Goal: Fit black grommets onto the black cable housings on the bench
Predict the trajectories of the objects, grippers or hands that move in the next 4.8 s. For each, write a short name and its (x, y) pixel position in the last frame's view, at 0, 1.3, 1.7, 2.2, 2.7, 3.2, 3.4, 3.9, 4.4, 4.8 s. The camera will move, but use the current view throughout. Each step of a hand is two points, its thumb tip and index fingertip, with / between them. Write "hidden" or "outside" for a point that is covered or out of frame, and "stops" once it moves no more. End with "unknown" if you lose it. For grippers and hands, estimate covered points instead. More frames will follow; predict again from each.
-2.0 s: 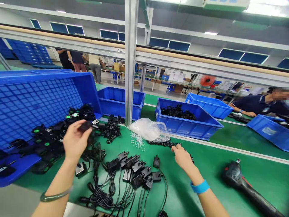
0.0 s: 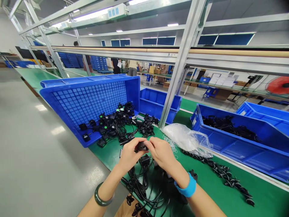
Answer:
black cable housing with cord: (141, 146) (166, 128) (163, 150) (162, 163) hidden hidden hidden hidden hidden hidden
black cable housing with cord: hidden hidden hidden (137, 151) (133, 140) (148, 154) (151, 155) (160, 173) (157, 176) (159, 172)
black grommet: hidden hidden hidden hidden hidden (204, 157) (209, 158) (170, 173) hidden hidden
left hand: (143, 150)/(146, 142) (123, 132)/(123, 138) (135, 166)/(133, 182) (138, 154)/(141, 149) (134, 143)/(134, 136) (148, 157)/(149, 151) (155, 160)/(153, 151) (161, 180)/(163, 167) (158, 181)/(161, 169) (159, 175)/(163, 166)
right hand: (144, 143)/(147, 146) (161, 130)/(163, 123) (160, 151)/(160, 149) (163, 158)/(160, 151) (153, 157)/(154, 158) (203, 160)/(201, 158) (213, 160)/(211, 160) (173, 175)/(171, 175) (167, 174)/(169, 182) (166, 167)/(170, 179)

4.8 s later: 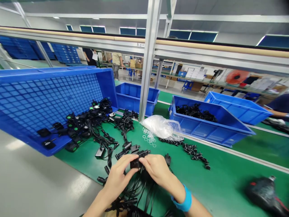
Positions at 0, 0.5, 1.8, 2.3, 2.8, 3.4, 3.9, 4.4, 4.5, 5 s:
black cable housing with cord: (135, 163) (121, 156) hidden hidden hidden hidden hidden hidden hidden hidden
black cable housing with cord: hidden hidden (124, 165) (125, 166) (129, 164) (140, 154) hidden hidden hidden hidden
black grommet: hidden (184, 145) (129, 162) (130, 166) hidden hidden hidden hidden hidden hidden
black grommet: hidden hidden hidden hidden hidden hidden (190, 155) (182, 158) (180, 155) (170, 145)
left hand: (135, 166)/(138, 157) (119, 148)/(121, 142) (124, 169)/(128, 158) (125, 171)/(130, 160) (129, 167)/(132, 157) (140, 154)/(142, 143) (118, 128)/(121, 123) (115, 121)/(112, 119) (113, 121)/(111, 119) (103, 116)/(87, 107)
right hand: (141, 158)/(146, 168) (185, 146)/(184, 148) (136, 167)/(124, 161) (132, 166)/(132, 168) (137, 158)/(141, 168) (176, 150)/(176, 154) (188, 154)/(187, 154) (183, 155)/(181, 155) (183, 153)/(180, 152) (174, 142)/(172, 142)

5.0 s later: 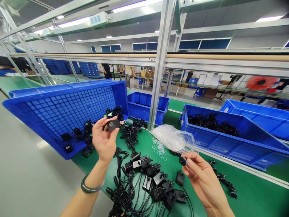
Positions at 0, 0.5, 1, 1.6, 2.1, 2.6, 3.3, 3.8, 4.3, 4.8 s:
black cable housing with cord: (113, 125) (116, 120) (116, 136) (145, 182) (148, 186) (150, 187) hidden hidden hidden hidden
black cable housing with cord: hidden hidden hidden hidden hidden hidden hidden (123, 128) (102, 120) (96, 94)
black grommet: (183, 161) (184, 164) (179, 165) (153, 181) hidden hidden hidden hidden hidden hidden
black grommet: hidden hidden hidden hidden hidden hidden hidden (211, 173) (189, 165) (177, 173)
left hand: (116, 126)/(103, 118) (120, 119)/(115, 116) (122, 140)/(122, 131) (149, 193)/(152, 175) (153, 194)/(155, 177) (152, 194)/(156, 181) (139, 135)/(143, 133) (128, 129)/(127, 127) (107, 122)/(97, 115) (102, 98)/(94, 90)
right hand: (187, 159)/(186, 158) (187, 165)/(185, 161) (183, 164)/(180, 162) (159, 184)/(155, 182) (155, 180)/(158, 188) (154, 181)/(163, 197) (214, 168)/(213, 171) (217, 180)/(211, 182) (191, 167)/(191, 167) (181, 176)/(182, 177)

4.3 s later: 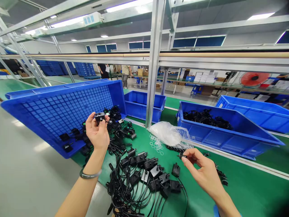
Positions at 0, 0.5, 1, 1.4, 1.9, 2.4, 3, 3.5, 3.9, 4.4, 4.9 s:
black cable housing with cord: (100, 118) (93, 93) (96, 100) (101, 122) (126, 157) (120, 163) (118, 169) (122, 172) (148, 144) (122, 164) (149, 156)
black grommet: (182, 156) (170, 162) (169, 165) (169, 163) (132, 155) (125, 161) hidden hidden hidden hidden hidden
left hand: (104, 119)/(95, 113) (99, 97)/(91, 90) (98, 102)/(93, 96) (108, 120)/(103, 120) (130, 164)/(131, 151) (125, 170)/(128, 155) (123, 174)/(126, 160) (126, 179)/(123, 163) (106, 146)/(112, 142) (102, 115)/(106, 115) (121, 167)/(132, 146)
right hand: (183, 157)/(184, 158) (173, 165)/(174, 165) (173, 167)/(173, 168) (173, 166)/(174, 167) (135, 155)/(133, 155) (129, 162)/(125, 164) (120, 166)/(127, 168) (118, 177)/(119, 167) (150, 144)/(150, 138) (124, 169)/(121, 159) (158, 162)/(151, 145)

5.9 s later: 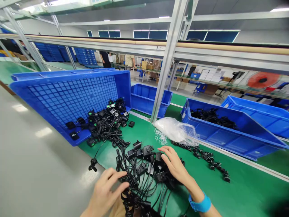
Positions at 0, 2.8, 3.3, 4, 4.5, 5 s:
black cable housing with cord: hidden hidden (118, 132) (120, 137) (153, 177) (149, 180)
black grommet: hidden hidden hidden (206, 166) (163, 176) (156, 178)
left hand: (125, 181)/(126, 173) (115, 175)/(124, 164) (121, 136)/(118, 134) (126, 136)/(121, 128) (156, 186)/(157, 172) (153, 188)/(155, 174)

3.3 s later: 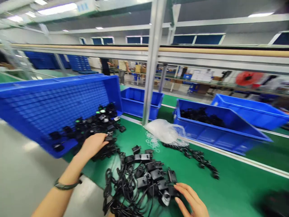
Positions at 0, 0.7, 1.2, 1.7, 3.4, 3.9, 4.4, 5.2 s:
black cable housing with cord: (107, 139) (105, 144) (139, 183) (135, 186) hidden hidden hidden hidden
black cable housing with cord: hidden hidden hidden hidden hidden (137, 169) (131, 171) (127, 163)
black grommet: hidden (196, 167) (147, 181) (141, 184) hidden hidden hidden hidden
black grommet: hidden hidden hidden hidden (211, 174) (153, 169) hidden hidden
left hand: (110, 142)/(107, 140) (110, 143)/(107, 135) (142, 192)/(144, 177) (139, 195)/(141, 180) unknown
right hand: (177, 200)/(174, 190) (194, 162)/(193, 166) (148, 182)/(146, 179) (143, 186)/(142, 184) (208, 173)/(206, 172) (154, 171)/(152, 167) (138, 170)/(135, 170) (126, 166)/(127, 156)

